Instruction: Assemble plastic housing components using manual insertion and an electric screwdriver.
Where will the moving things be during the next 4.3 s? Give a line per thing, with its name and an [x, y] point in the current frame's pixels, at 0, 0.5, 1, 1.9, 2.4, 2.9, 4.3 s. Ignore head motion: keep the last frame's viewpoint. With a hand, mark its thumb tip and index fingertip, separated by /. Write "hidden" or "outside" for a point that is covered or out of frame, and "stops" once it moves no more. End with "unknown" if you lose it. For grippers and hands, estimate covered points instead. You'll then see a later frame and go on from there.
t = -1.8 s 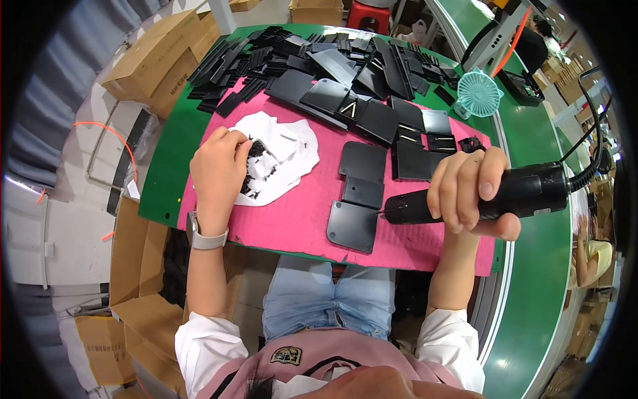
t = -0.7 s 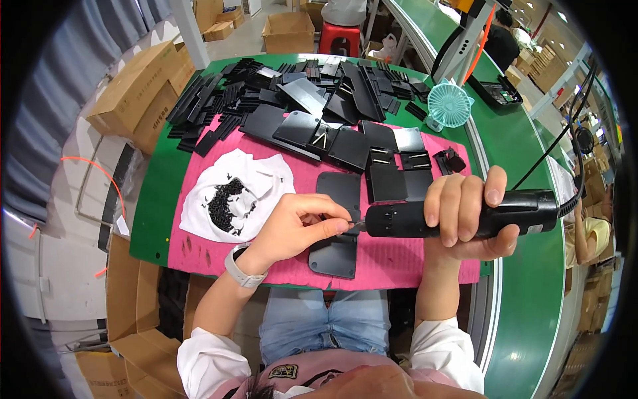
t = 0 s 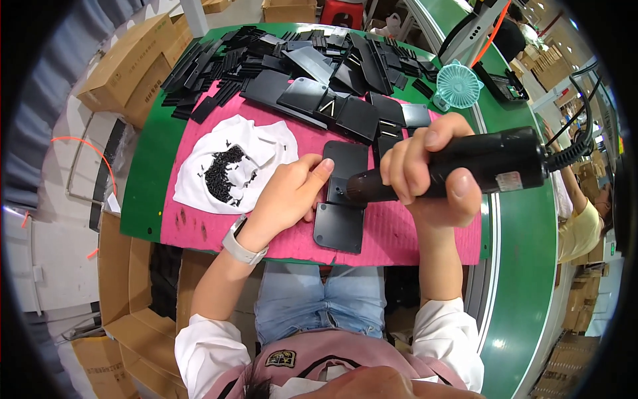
black electric screwdriver: [449, 168] [420, 134] [411, 153] [498, 194] [495, 209] stops
black plastic housing: [342, 197] [341, 199] [339, 203] [124, 271] hidden hidden hidden
black plastic housing: [328, 109] [328, 109] [328, 109] [328, 109] [328, 108] [290, 118] [365, 152]
left hand: [331, 164]/[325, 175] [332, 185]/[327, 174] [330, 186]/[324, 172] [112, 274]/[117, 267] [178, 187]/[174, 177] [255, 85]/[303, 89] [365, 151]/[354, 117]
right hand: [467, 181]/[431, 135] [368, 159]/[370, 135] [342, 181]/[354, 148] [478, 187]/[503, 171] [343, 131]/[349, 86] [407, 140]/[410, 108] [394, 171]/[396, 147]

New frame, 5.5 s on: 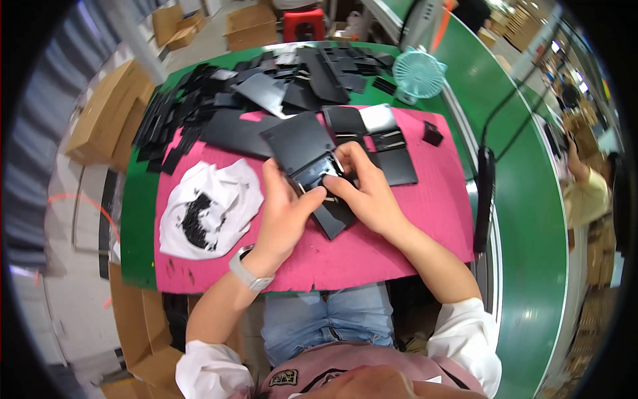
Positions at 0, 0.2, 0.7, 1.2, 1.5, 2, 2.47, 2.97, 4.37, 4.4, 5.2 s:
black plastic housing: [313, 175] [334, 177] [321, 201] [307, 197] [317, 203] [322, 207] [311, 205] [315, 209] [319, 212] [319, 212] [330, 213]
left hand: [315, 187]/[294, 151] [250, 164]/[313, 154] [303, 173]/[350, 179] [290, 172]/[327, 171] [306, 178]/[336, 177] [322, 187]/[340, 182] [297, 178]/[327, 181] [292, 181]/[321, 182] [316, 185]/[332, 184] [315, 186]/[331, 185] [335, 193]/[342, 187]
right hand: [328, 179]/[336, 162] [361, 175]/[356, 160] [367, 169]/[377, 145] [332, 206]/[338, 198] [335, 220]/[337, 211] [335, 228]/[339, 221] [349, 215]/[350, 210] [338, 207]/[339, 202] [337, 207]/[344, 205] [336, 208]/[344, 205] [357, 178]/[365, 175]

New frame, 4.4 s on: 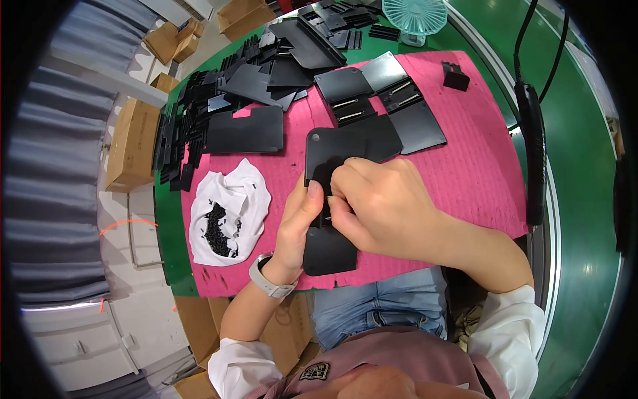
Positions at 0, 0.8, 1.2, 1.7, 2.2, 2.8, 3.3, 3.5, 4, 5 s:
black electric screwdriver: [532, 153] [532, 153] [532, 153] [532, 153] [532, 153] [532, 153] [532, 153] [532, 153] [538, 126] [520, 195]
black plastic housing: [332, 202] [342, 203] [355, 198] [329, 181] [320, 182] [319, 188] [318, 219] stops
small black cover plate: hidden hidden hidden [343, 56] [313, 183] [315, 186] [313, 222] stops
left hand: [312, 179]/[340, 170] [337, 183]/[352, 170] [341, 168]/[355, 170] [307, 155]/[326, 155] [291, 156]/[313, 145] [287, 156]/[317, 146] [260, 185]/[253, 176] [257, 186]/[254, 184] [263, 172]/[259, 174] [289, 179]/[299, 169]
right hand: [346, 197]/[352, 194] [366, 156]/[377, 150] [365, 43]/[362, 24] [351, 60]/[351, 40] [347, 191]/[327, 176] [350, 197]/[335, 176] [345, 224]/[331, 208] [349, 228]/[335, 210] [499, 107]/[514, 85] [514, 250]/[484, 82]

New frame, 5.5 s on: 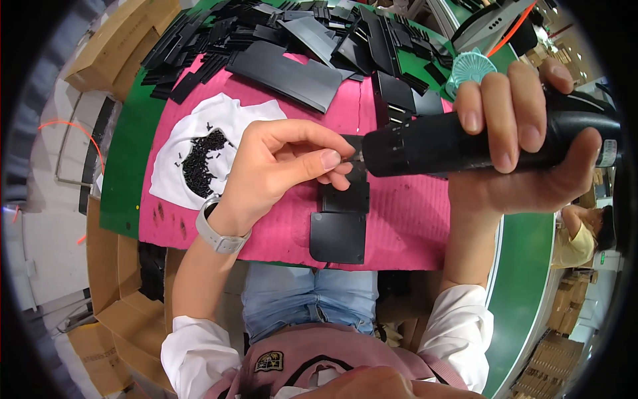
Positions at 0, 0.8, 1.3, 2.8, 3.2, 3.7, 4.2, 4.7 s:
black electric screwdriver: [483, 140] [482, 118] [504, 126] [455, 138] [456, 132] [529, 195] [548, 199] [574, 187]
left hand: [336, 156]/[346, 150] [335, 158]/[334, 147] [331, 163]/[308, 145] [331, 183]/[325, 166] [333, 181]/[324, 165] [276, 157]/[262, 137] [209, 141]/[203, 140] [217, 129]/[213, 133]
right hand: [600, 171]/[558, 73] [566, 107]/[525, 58] [470, 112]/[422, 63] [368, 219]/[365, 146] [377, 205]/[360, 130] [553, 225]/[504, 113] [522, 241]/[479, 120] [543, 175]/[479, 75]

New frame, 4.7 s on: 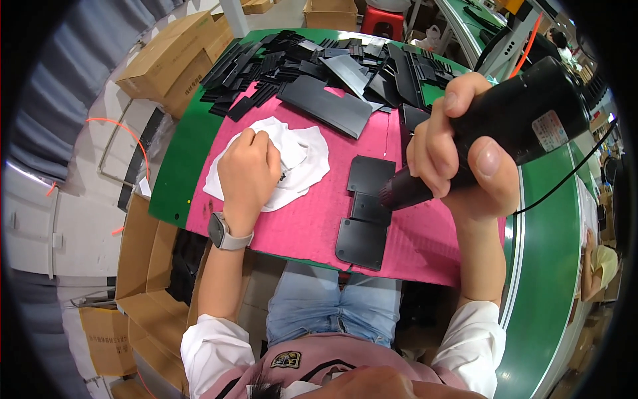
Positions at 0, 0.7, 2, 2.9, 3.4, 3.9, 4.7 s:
black electric screwdriver: [483, 138] [496, 142] [499, 171] [475, 188] [529, 232] [509, 215] [517, 220]
black plastic housing: [366, 211] [366, 211] [369, 209] [366, 207] [135, 230] hidden hidden
black plastic housing: [326, 106] [326, 106] [326, 106] [326, 106] [326, 106] [326, 106] [288, 66]
left hand: [268, 145]/[265, 148] [268, 150]/[267, 152] [371, 225]/[363, 183] [370, 221]/[364, 187] [130, 236]/[129, 231] [209, 158]/[204, 142] [262, 43]/[272, 45]
right hand: [485, 148]/[443, 94] [511, 149]/[465, 88] [478, 187]/[463, 152] [414, 209]/[427, 173] [518, 261]/[521, 205] [493, 218]/[509, 200] [510, 207]/[536, 193]

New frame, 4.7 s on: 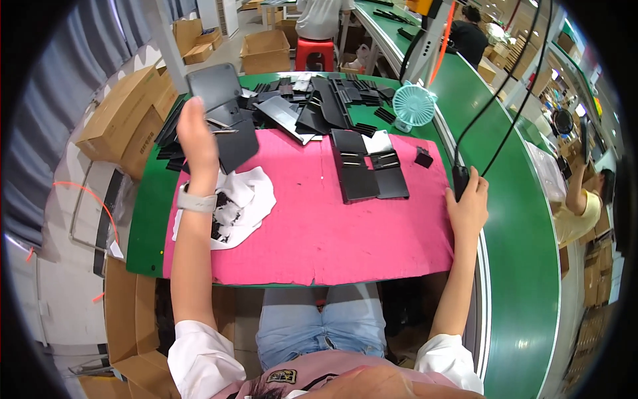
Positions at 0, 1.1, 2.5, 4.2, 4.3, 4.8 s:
black electric screwdriver: [464, 199] [444, 214] stops
black plastic housing: [224, 118] [159, 175] [195, 181] [305, 220] [299, 230] [294, 230]
black plastic housing: [331, 102] [294, 113] [369, 195] stops
left hand: [201, 100]/[209, 100] [142, 160]/[172, 120] [189, 170]/[205, 140] [294, 221]/[292, 198] [286, 229]/[279, 200] [284, 228]/[278, 195]
right hand: [454, 190]/[476, 169] [300, 129]/[300, 102] [467, 378]/[454, 377] [396, 328]/[399, 325] [368, 320]/[367, 312] [375, 324]/[375, 313]

